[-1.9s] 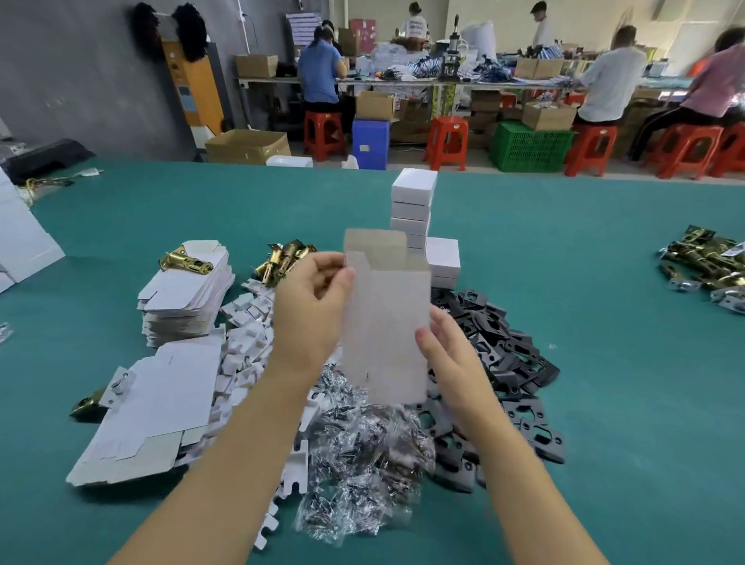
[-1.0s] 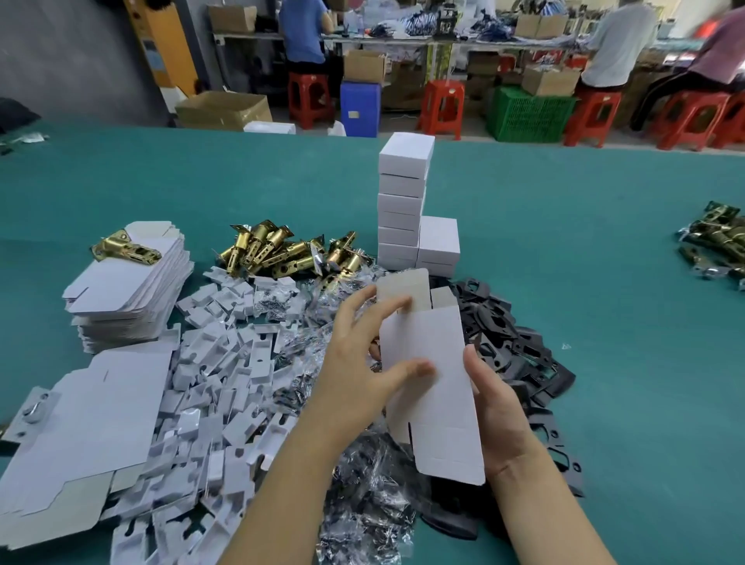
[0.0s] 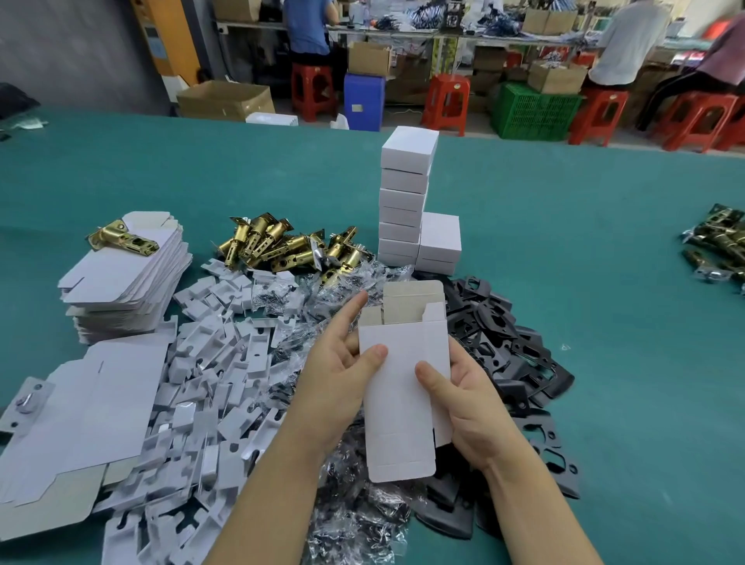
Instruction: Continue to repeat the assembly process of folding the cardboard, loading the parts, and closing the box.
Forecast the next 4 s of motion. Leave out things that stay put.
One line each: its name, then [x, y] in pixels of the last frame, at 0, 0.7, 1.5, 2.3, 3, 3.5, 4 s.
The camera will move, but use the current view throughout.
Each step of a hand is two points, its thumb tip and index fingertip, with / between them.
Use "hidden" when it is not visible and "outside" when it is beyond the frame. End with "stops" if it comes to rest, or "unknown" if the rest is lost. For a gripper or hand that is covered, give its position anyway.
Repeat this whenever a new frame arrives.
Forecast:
white cardboard box: [400, 384] [407, 391] [404, 407] [402, 420] [402, 423] stops
left hand: [383, 350]/[365, 293] [382, 346]/[368, 303] [375, 348]/[387, 342] [378, 344]/[387, 347] stops
right hand: [414, 360]/[407, 327] [422, 354]/[429, 310] [421, 354]/[414, 337] [428, 352]/[414, 348] [425, 351]/[414, 349] [423, 350]/[414, 354] [426, 349]/[408, 353]

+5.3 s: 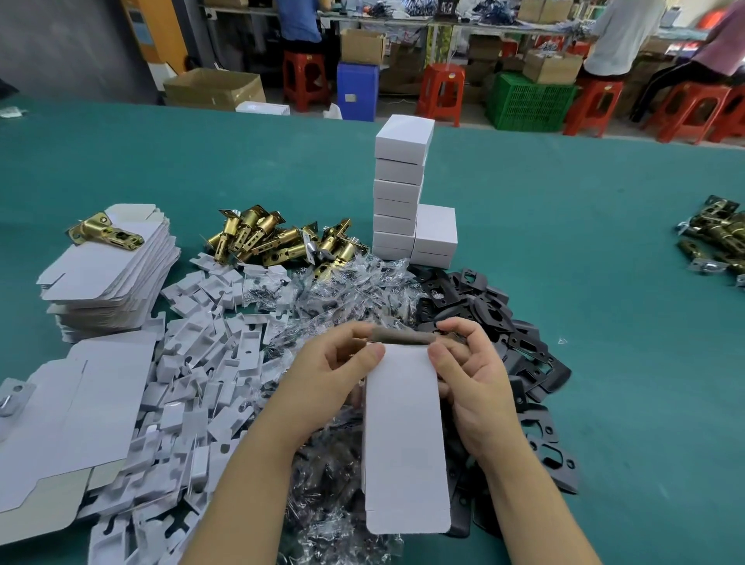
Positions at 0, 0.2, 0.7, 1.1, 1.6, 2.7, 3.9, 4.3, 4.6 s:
white cardboard box: [404, 424] [401, 422] [394, 413] [392, 421] [396, 427] [402, 423] [420, 425] [429, 429] [439, 394]
left hand: [381, 346]/[391, 332] [378, 349]/[391, 341] [372, 338]/[381, 325] [377, 349]/[380, 341] [390, 356]/[395, 344] [363, 335]/[379, 324] [382, 346]/[406, 322] [378, 335]/[403, 305] [366, 374]/[410, 336]
right hand: [429, 346]/[433, 331] [430, 343]/[416, 338] [417, 350]/[407, 324] [402, 360]/[400, 358] [408, 356]/[405, 346] [399, 371]/[387, 343] [409, 361]/[399, 341] [410, 359]/[394, 344] [428, 359]/[404, 345]

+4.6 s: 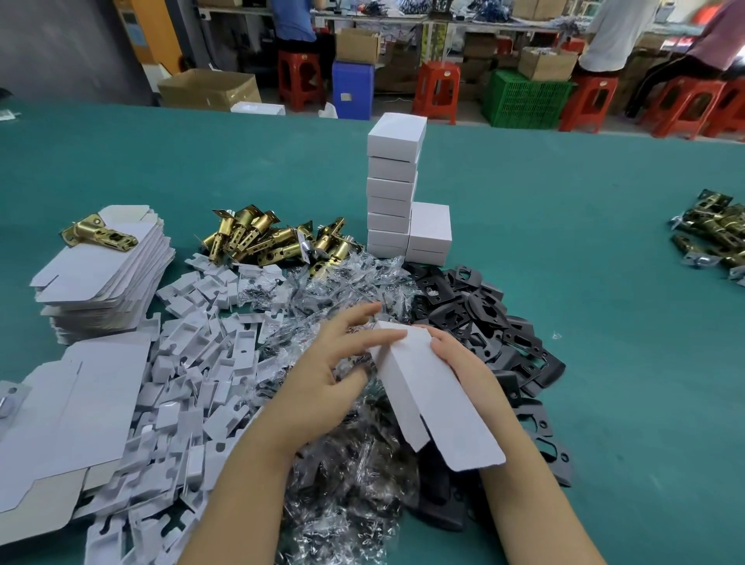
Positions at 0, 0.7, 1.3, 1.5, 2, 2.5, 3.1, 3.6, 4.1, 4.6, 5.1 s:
white cardboard box: [433, 390] [415, 317] [416, 315] [412, 317] [408, 318] [414, 315] [413, 316] [404, 319] [390, 329] [390, 331] [386, 334]
brass door latch: hidden hidden hidden hidden hidden [326, 286] [328, 329] [332, 331] [340, 217] [374, 268] [381, 281]
left hand: [360, 371]/[403, 333] [378, 343]/[379, 320] [330, 275]/[339, 268] [309, 243]/[316, 235] [291, 249]/[299, 253] [324, 269]/[341, 273] [335, 312]/[322, 290] [348, 305]/[337, 280] [303, 184]/[318, 157] [352, 238]/[367, 220] [386, 253]/[396, 245]
right hand: [423, 356]/[399, 342] [407, 340]/[403, 320] [412, 343]/[407, 322] [408, 339]/[405, 324] [407, 344]/[401, 326] [410, 341]/[405, 323] [410, 340]/[402, 320] [402, 346]/[399, 323] [389, 358]/[386, 330] stops

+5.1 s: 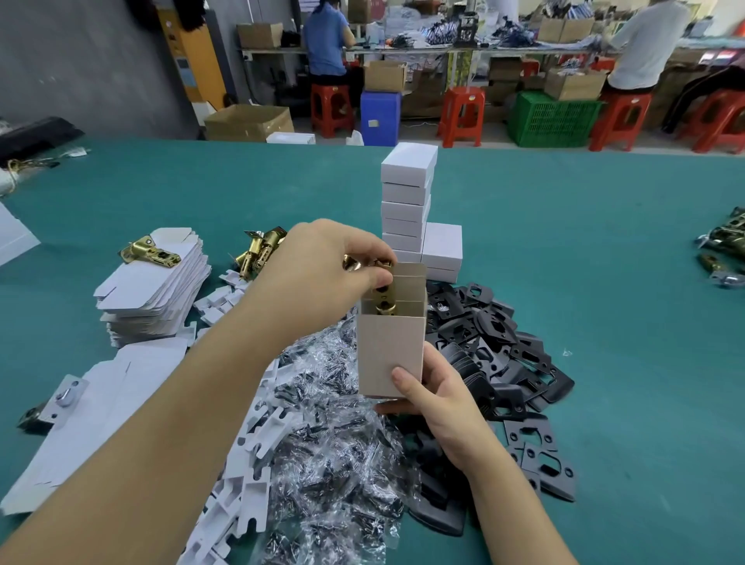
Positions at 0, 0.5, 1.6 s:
left hand: [388, 269]/[397, 262] [392, 297]/[399, 295] [276, 311]/[272, 318]

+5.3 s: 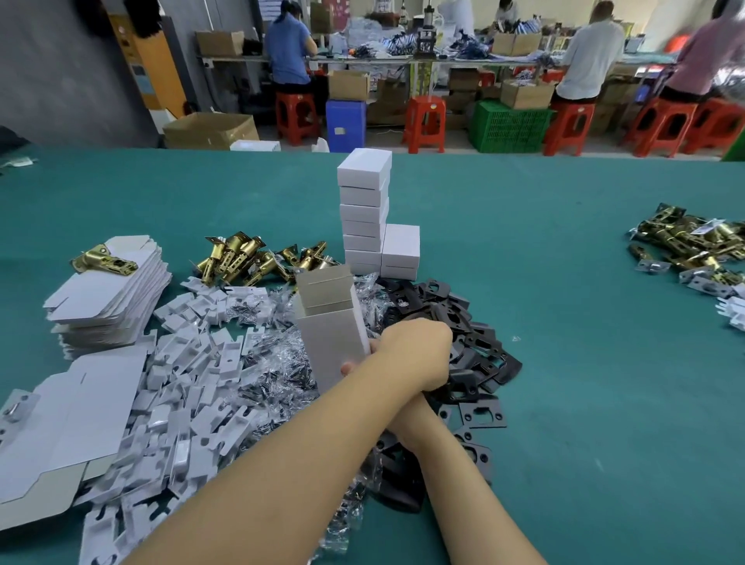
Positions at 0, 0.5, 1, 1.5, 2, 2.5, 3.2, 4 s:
white cardboard box: hidden hidden [315, 283] [341, 340] [356, 340] [365, 322] [347, 331] [364, 336]
black strike plate: hidden hidden [425, 294] [343, 292] hidden hidden hidden hidden

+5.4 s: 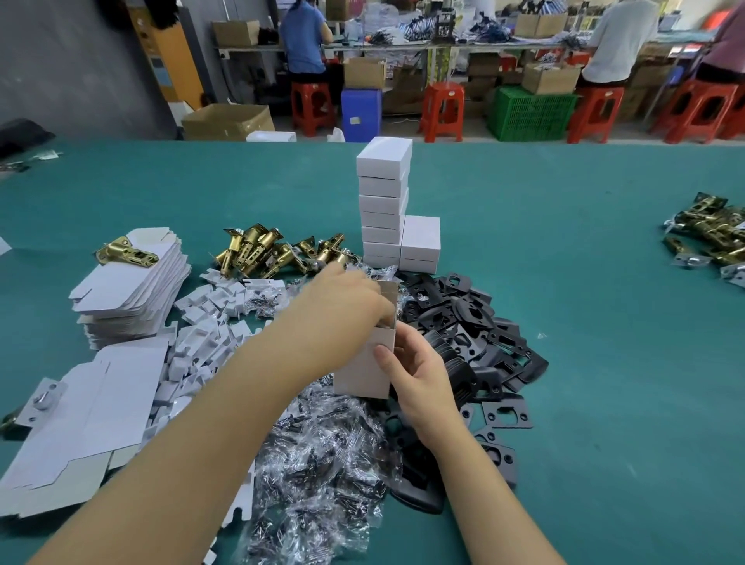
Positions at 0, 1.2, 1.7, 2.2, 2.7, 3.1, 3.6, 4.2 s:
left hand: [370, 309]/[398, 310] [341, 295]/[363, 286] [343, 308]/[355, 297] [349, 313]/[368, 299] [360, 331]/[371, 317] [368, 337]/[380, 316] [371, 336]/[383, 320] [373, 338]/[388, 319]
right hand: [373, 343]/[373, 320] [383, 343]/[386, 320] [382, 347]/[383, 324] [387, 339]/[384, 323] [395, 340]/[390, 317] [396, 334]/[386, 312] [387, 342]/[392, 310] [399, 338]/[391, 316]

